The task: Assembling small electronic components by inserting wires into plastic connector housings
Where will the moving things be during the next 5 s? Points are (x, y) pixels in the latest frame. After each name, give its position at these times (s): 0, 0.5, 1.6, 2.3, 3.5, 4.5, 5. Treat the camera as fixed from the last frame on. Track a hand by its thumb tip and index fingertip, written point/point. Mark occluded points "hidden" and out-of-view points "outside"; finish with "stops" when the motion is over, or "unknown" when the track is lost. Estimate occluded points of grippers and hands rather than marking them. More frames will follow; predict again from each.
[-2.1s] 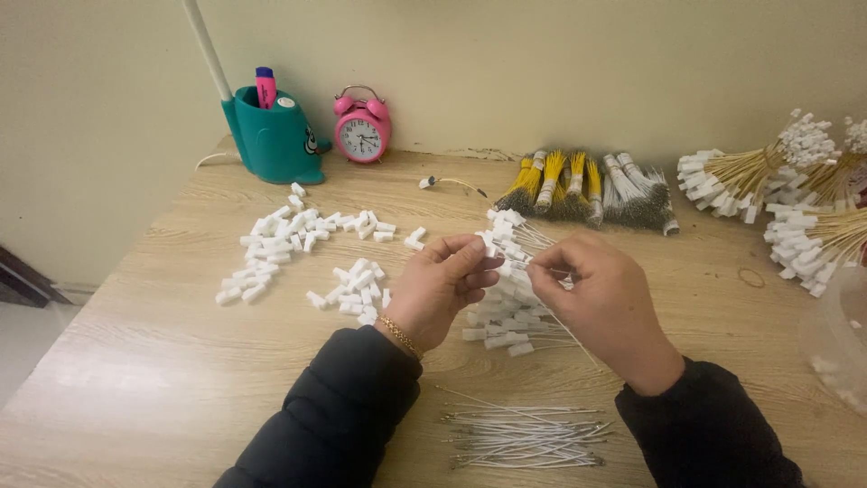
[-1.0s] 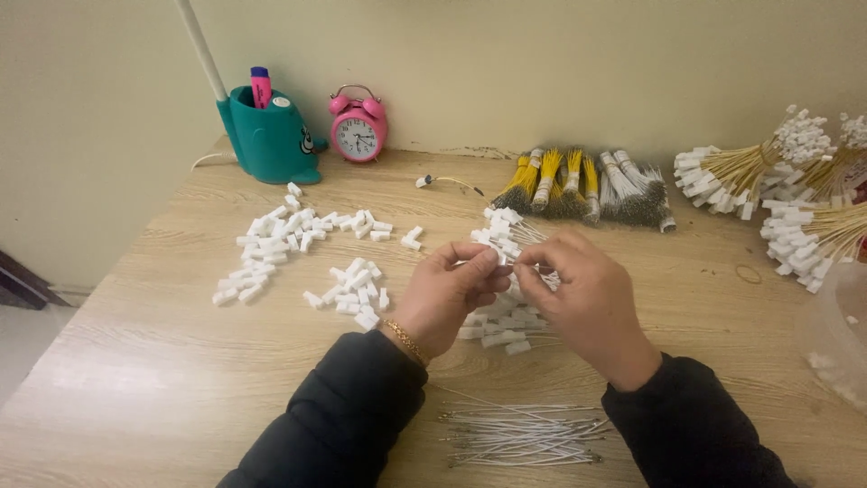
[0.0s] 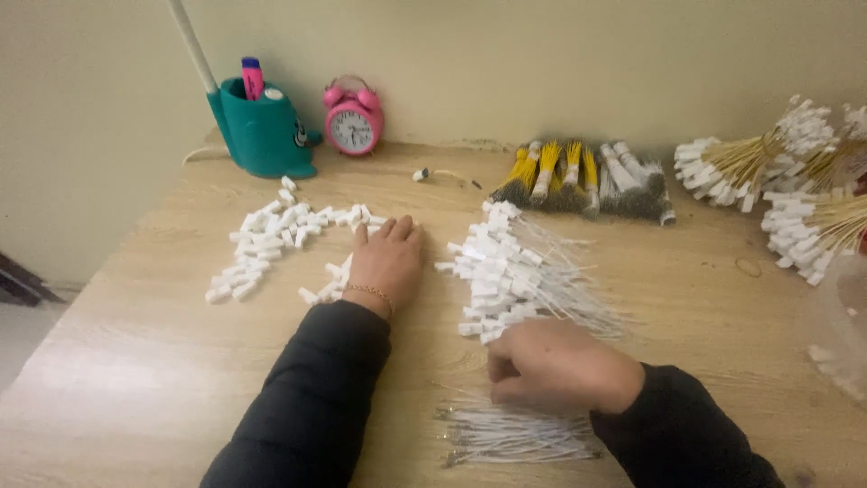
white plastic connector housing: hidden hidden (481, 253) (486, 257) (491, 262) (488, 262) (492, 268)
thin white wire: hidden hidden (556, 270) (552, 270) (545, 278) (543, 279) (533, 283)
left hand: (415, 244)/(418, 239) (419, 272)/(418, 287) (485, 263)/(488, 237) (488, 268)/(489, 238) (499, 273)/(496, 244) (499, 277)/(498, 245) (507, 282)/(501, 257)
right hand: (502, 393)/(509, 394) (479, 388)/(485, 400) (529, 266)/(524, 262) (529, 265)/(527, 262) (523, 268)/(520, 270) (522, 269)/(521, 270) (514, 274)/(516, 274)

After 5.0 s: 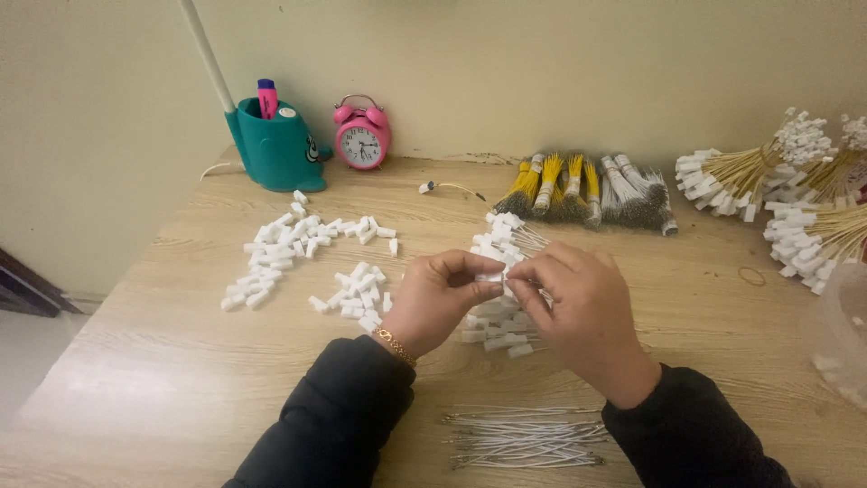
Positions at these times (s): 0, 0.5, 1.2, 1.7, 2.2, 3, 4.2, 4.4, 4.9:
white plastic connector housing: hidden hidden hidden hidden hidden (476, 253) (492, 260) stops
left hand: (505, 291)/(500, 266) (432, 262)/(436, 226) (408, 285)/(403, 291) (409, 285)/(405, 293) (410, 272)/(424, 259) (477, 259)/(480, 241) (487, 264)/(489, 248) stops
right hand: (511, 281)/(513, 281) (522, 266)/(520, 264) (489, 408)/(495, 414) (475, 403)/(482, 403) (473, 380)/(487, 381) (525, 275)/(525, 271) (520, 275)/(527, 277) (522, 270)/(530, 275) (521, 272)/(520, 272)

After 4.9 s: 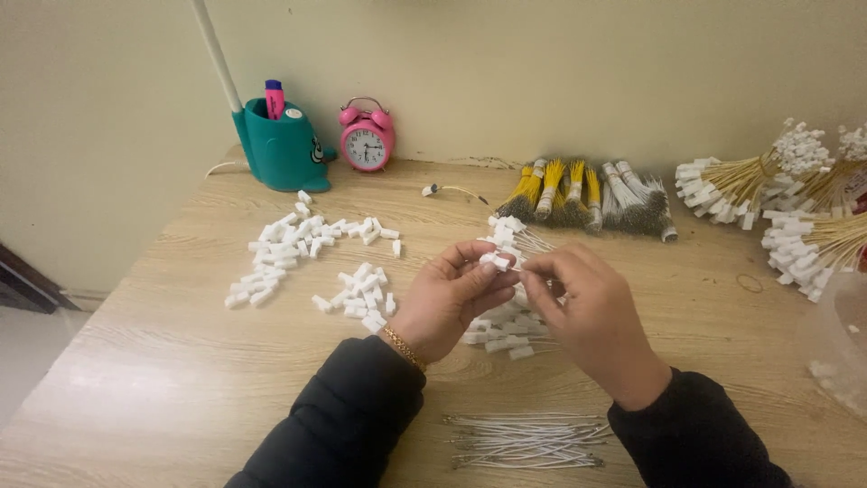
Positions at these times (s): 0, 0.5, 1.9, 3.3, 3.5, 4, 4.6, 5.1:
white plastic connector housing: (397, 248) (397, 248) hidden (488, 256) (489, 261) (490, 261) (497, 261) (495, 266)
left hand: (493, 265)/(493, 250) (502, 274)/(502, 260) (400, 269)/(401, 271) (476, 252)/(484, 250) (479, 257)/(485, 249) (478, 262)/(484, 249) (484, 263)/(490, 251) (492, 270)/(494, 250)
right hand: (526, 274)/(525, 273) (524, 278)/(525, 284) (496, 403)/(502, 410) (525, 280)/(524, 273) stops

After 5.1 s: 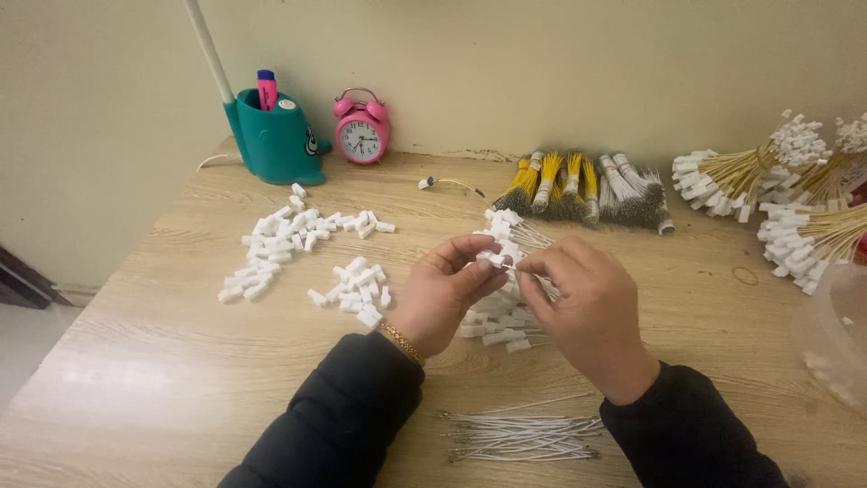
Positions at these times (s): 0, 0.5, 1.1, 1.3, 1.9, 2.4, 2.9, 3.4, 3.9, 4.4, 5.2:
thin white wire: (532, 404) (532, 404) (532, 404) (532, 404) (532, 404) (536, 355) (540, 311) (544, 270) (554, 275) (556, 283) (555, 285)
left hand: (489, 262)/(491, 243) (490, 256)/(496, 240) (491, 256)/(490, 250) (494, 258)/(492, 253) (398, 297)/(395, 276) (387, 296)/(378, 279) (445, 289)/(424, 268) (485, 279)/(485, 247) (488, 285)/(489, 259) (483, 280)/(496, 259) (482, 276)/(492, 262)
right hand: (525, 268)/(520, 272) (527, 272)/(526, 272) (519, 277)/(516, 278) (519, 275)/(513, 275) (508, 358)/(501, 347) (496, 421)/(501, 415) (512, 402)/(514, 399) (541, 266)/(526, 259) (534, 267)/(529, 262) (534, 275)/(532, 277) (534, 276)/(533, 282)

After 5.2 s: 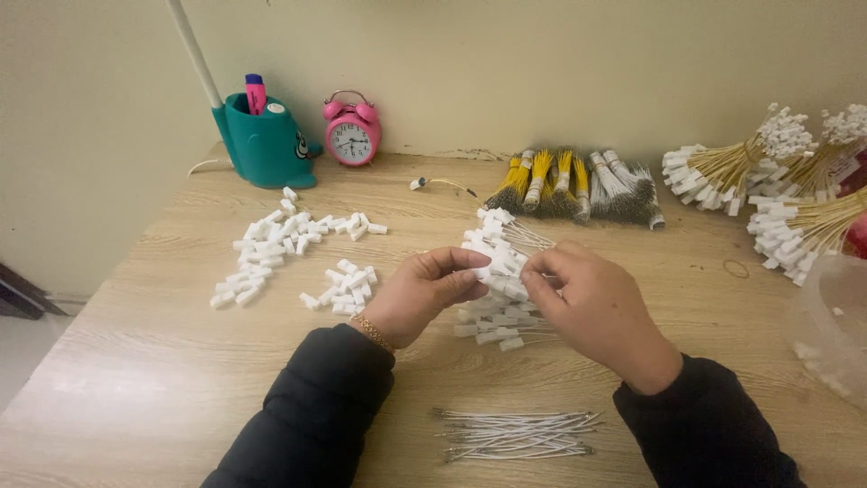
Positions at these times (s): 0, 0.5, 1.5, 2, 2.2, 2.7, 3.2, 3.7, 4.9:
white plastic connector housing: (484, 274) (489, 275) (431, 254) (431, 254) (431, 254) hidden hidden hidden hidden
thin white wire: (546, 282) (540, 287) (512, 262) hidden hidden hidden hidden hidden hidden
white plastic connector housing: hidden hidden hidden hidden hidden (449, 255) (450, 254) (463, 254) (486, 257)
thin white wire: hidden hidden hidden hidden hidden hidden hidden (480, 340) (535, 275)
left hand: (474, 275)/(484, 260) (479, 277)/(485, 262) (400, 255)/(401, 235) (377, 272)/(365, 275) (391, 275)/(372, 269) (457, 267)/(452, 253) (456, 265)/(457, 250) (458, 248)/(454, 242) (476, 251)/(482, 244)
right hand: (525, 273)/(525, 280) (519, 278)/(521, 287) (527, 266)/(522, 265) (490, 421)/(497, 417) (492, 414)/(497, 417) (490, 404)/(494, 398) (479, 400)/(493, 396) (485, 357)/(499, 364) (516, 275)/(516, 275)

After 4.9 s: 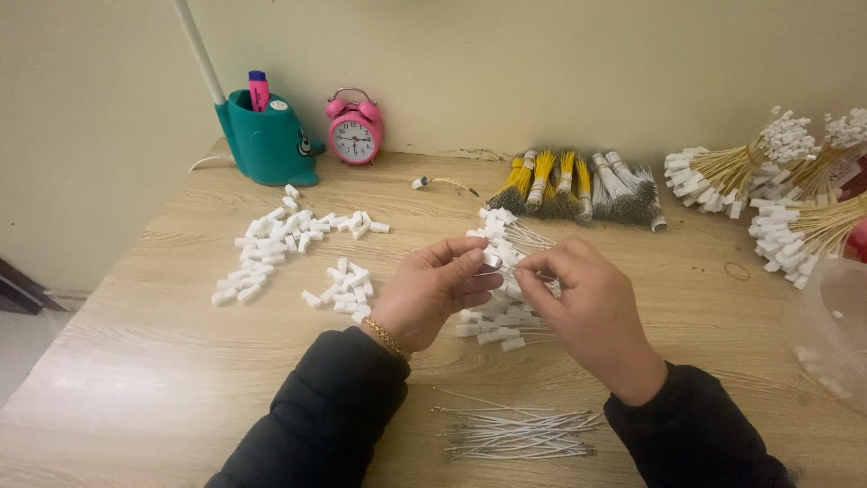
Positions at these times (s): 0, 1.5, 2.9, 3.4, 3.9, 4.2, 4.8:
left hand: (480, 252)/(486, 244) (480, 254)/(485, 248) (374, 278)/(356, 270) (416, 247)/(408, 252) (466, 245)/(475, 237) (470, 252)/(482, 238) (476, 260)/(485, 243)
right hand: (520, 276)/(519, 276) (521, 274)/(522, 279) (492, 391)/(496, 399) (488, 363)/(495, 370) (521, 276)/(515, 274) (520, 274)/(522, 266) (523, 271)/(525, 276)

